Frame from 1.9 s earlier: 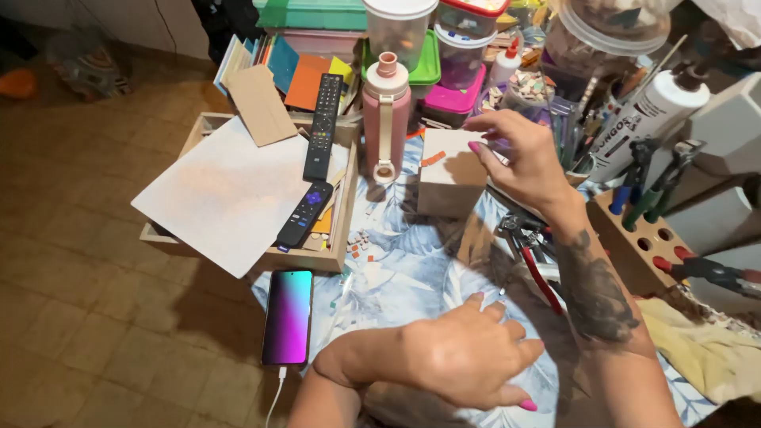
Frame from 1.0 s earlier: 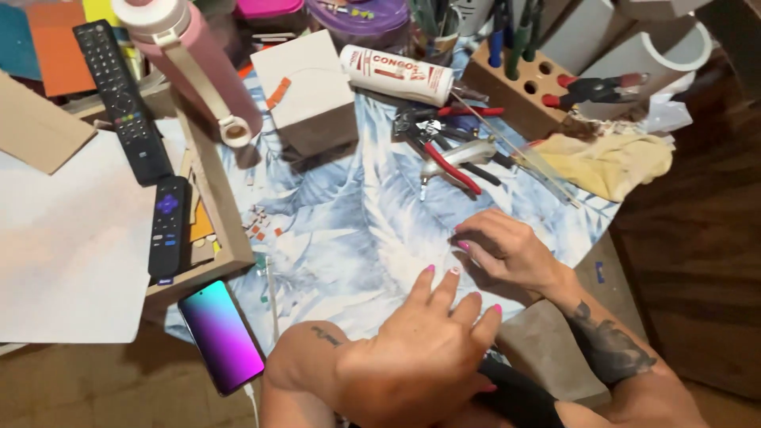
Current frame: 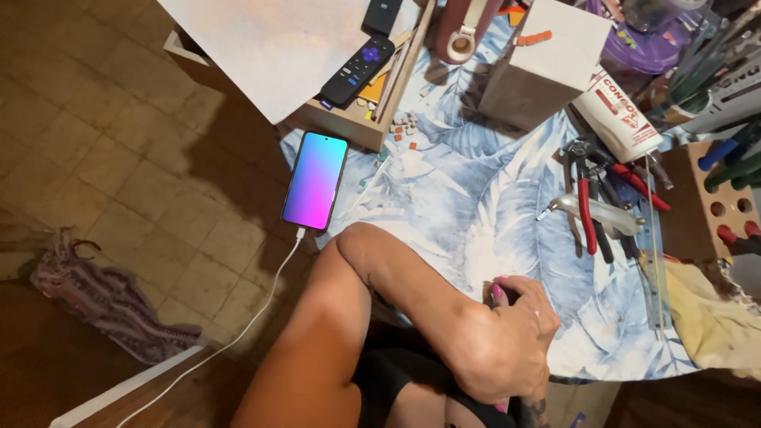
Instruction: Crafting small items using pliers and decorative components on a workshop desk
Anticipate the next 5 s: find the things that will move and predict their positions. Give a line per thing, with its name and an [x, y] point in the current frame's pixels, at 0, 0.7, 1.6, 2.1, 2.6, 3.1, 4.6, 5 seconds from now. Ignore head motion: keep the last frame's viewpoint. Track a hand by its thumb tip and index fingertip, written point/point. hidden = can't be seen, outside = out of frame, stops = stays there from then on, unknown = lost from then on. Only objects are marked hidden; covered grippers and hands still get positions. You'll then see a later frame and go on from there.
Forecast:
white sandpaper sheet: [279, 36] [279, 36] [279, 36] [279, 36] [268, 24] [262, 12] [469, 278] [483, 277]
small black remote with purple pad: [357, 71] [357, 71] [344, 85] outside outside outside hidden hidden
long black TV remote: [383, 12] [383, 12] [383, 12] [383, 12] outside outside hidden hidden
red-handled tile nippers: [583, 196] [583, 196] [583, 196] hidden hidden hidden [600, 212] [590, 192]
glass cutter with translucent handle: [597, 213] [597, 213] [597, 213] hidden hidden hidden [603, 230] [588, 196]
left hand: [497, 297]/[500, 293] [533, 375]/[546, 366] [189, 100]/[170, 85] [189, 82]/[191, 80] [204, 52]/[204, 50] [187, 49]/[181, 8] [416, 267]/[429, 229] [425, 262]/[439, 229]
right hand: [488, 282]/[487, 266] [448, 221]/[445, 204] [358, 94]/[328, 80] outside [389, 37]/outside [390, 6]/outside [602, 257]/[626, 237] [591, 222]/[633, 223]

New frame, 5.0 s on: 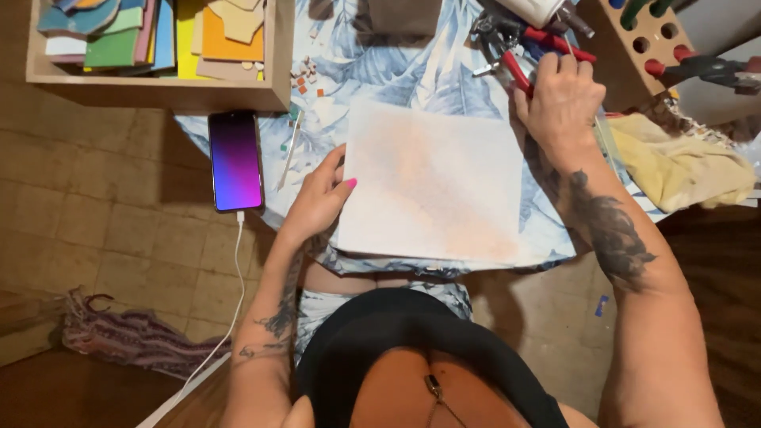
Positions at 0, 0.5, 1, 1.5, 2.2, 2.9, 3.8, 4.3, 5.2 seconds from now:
small orange mosaic tile: hidden hidden hidden hidden [399, 133] [409, 146] [411, 163] hidden hidden
red-handled tile nippers: [505, 59] [494, 70] stops
glass cutter with translucent handle: [505, 65] [519, 74] [532, 82] stops
left hand: [349, 182]/[356, 147] [330, 176]/[322, 150] [276, 166]/[278, 140] [289, 149]/[299, 134] [375, 137]/[374, 102] [400, 154]/[402, 136] [400, 183]/[400, 160] [416, 280]/[416, 225] [409, 285]/[417, 228]
right hand: [516, 90]/[552, 74] [472, 86]/[500, 65] [321, 91]/[319, 83] [308, 83]/[320, 68] [402, 124]/[400, 140] [416, 137]/[417, 148] [413, 160]/[418, 181] [430, 204]/[439, 204] [373, 159]/[384, 160]

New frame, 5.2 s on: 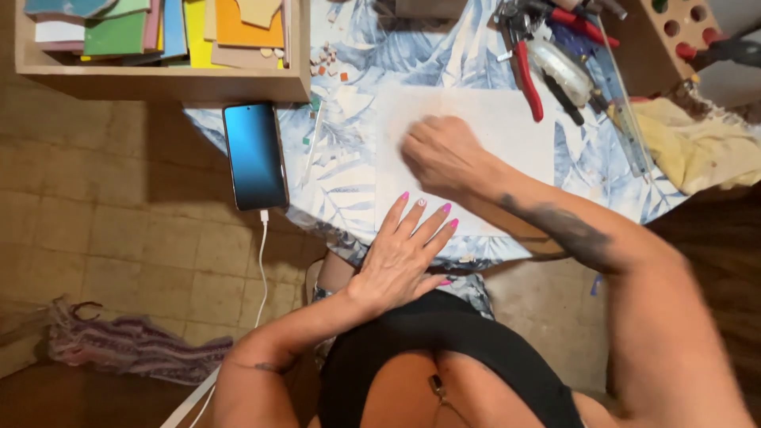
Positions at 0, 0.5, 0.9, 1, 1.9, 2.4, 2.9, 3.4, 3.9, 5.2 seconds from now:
left hand: [445, 281]/[455, 223] [445, 280]/[457, 224] [475, 262]/[466, 206] [478, 242]/[473, 190] [460, 207]/[472, 180] [453, 269]/[452, 225] [445, 271]/[446, 223] [444, 274]/[447, 224] [465, 242]/[461, 196] [456, 211]/[465, 185]
right hand: [404, 152]/[414, 152] [383, 144]/[395, 146] [517, 220]/[517, 222] [503, 207]/[500, 222] [474, 192]/[467, 215] [478, 207]/[488, 208] [493, 218]/[502, 216] [446, 175]/[453, 170] [487, 214]/[480, 232] [464, 189]/[448, 218]

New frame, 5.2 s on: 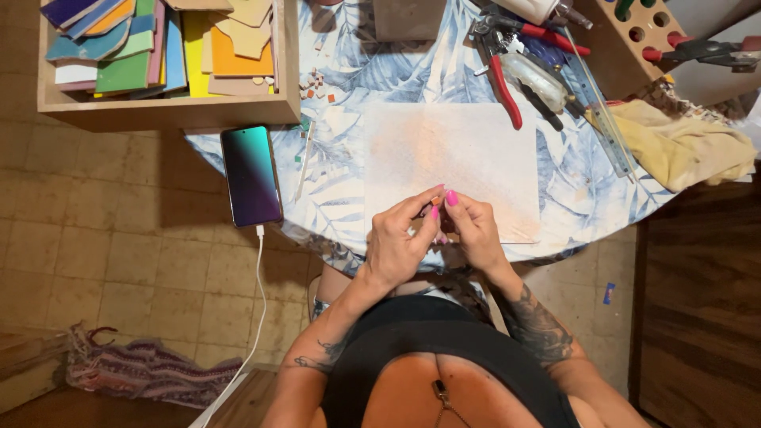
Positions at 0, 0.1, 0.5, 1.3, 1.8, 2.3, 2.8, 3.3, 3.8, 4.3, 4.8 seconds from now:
left hand: [439, 213]/[446, 188] [437, 213]/[445, 188] [439, 216]/[441, 188] [437, 219]/[442, 203] [432, 220]/[436, 206] [428, 203]/[429, 188] [436, 208]/[434, 194] [445, 288]/[443, 238] [442, 296]/[441, 237] [431, 295]/[440, 240] [425, 293]/[440, 237]
right hand: [447, 192]/[434, 221] [449, 192]/[432, 214] [446, 192]/[437, 206] [440, 203]/[442, 231] [442, 202]/[442, 232] [446, 181]/[432, 201] [439, 188]/[438, 214] [483, 235]/[490, 231] [427, 192]/[432, 189] [394, 171]/[396, 166] [422, 185]/[427, 183]

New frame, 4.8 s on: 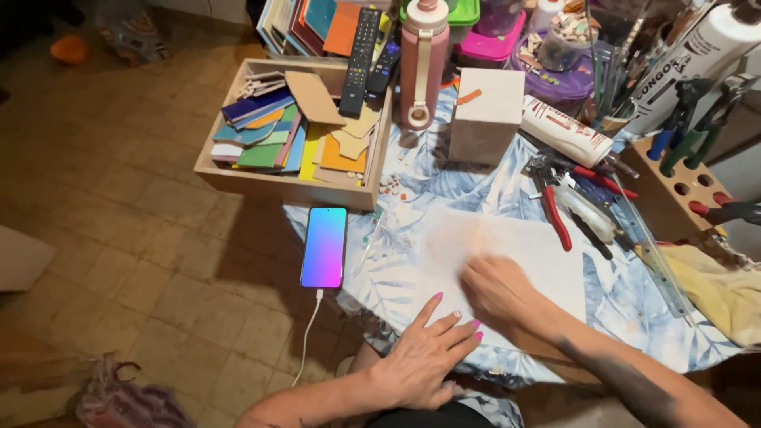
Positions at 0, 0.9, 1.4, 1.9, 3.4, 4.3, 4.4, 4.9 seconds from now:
small orange mosaic tile: hidden hidden [485, 294] [479, 273] hidden [507, 303] hidden hidden
left hand: [459, 393]/[481, 337] [445, 392]/[475, 337] [479, 304]/[491, 275] [473, 283]/[483, 260] [467, 376]/[464, 325] [505, 317]/[518, 275] [523, 304]/[545, 263] [620, 197]/[656, 169]
right hand: [468, 286]/[472, 286] [513, 320]/[523, 321] [496, 286]/[493, 308] [487, 268]/[476, 289] [552, 338]/[560, 346] [515, 298]/[508, 301] [538, 287]/[530, 294] [635, 192]/[626, 183]

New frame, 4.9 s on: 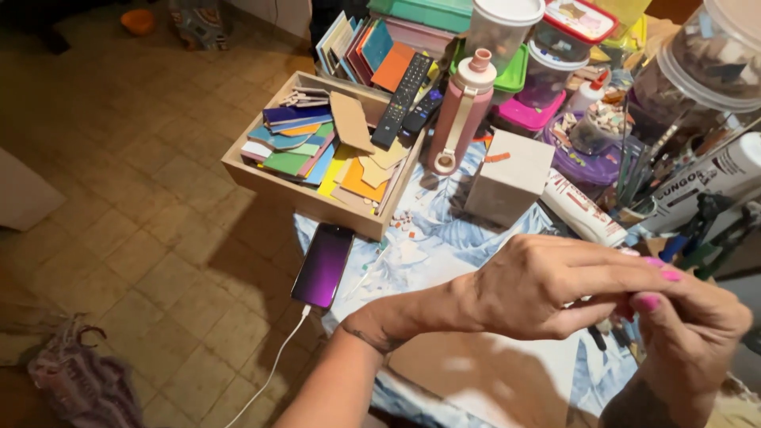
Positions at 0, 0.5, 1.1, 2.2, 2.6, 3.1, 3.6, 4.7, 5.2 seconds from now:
small orange mosaic tile: hidden hidden [551, 161] [599, 213] [607, 218] hidden hidden hidden hidden
left hand: [630, 296]/[670, 280] [605, 240]/[632, 227] [557, 170]/[568, 153] [596, 216]/[617, 205] [595, 223]/[615, 207] [603, 239]/[627, 222] [493, 361]/[498, 340] outside/[450, 375] [465, 401]/[481, 357]
right hand: [644, 294]/[636, 282] [602, 238]/[597, 240] [550, 238]/[565, 198] [608, 218]/[596, 216] [616, 219]/[586, 225] [618, 232]/[596, 239] [522, 330]/[521, 333] [431, 321]/[440, 322] [516, 384]/[514, 390]

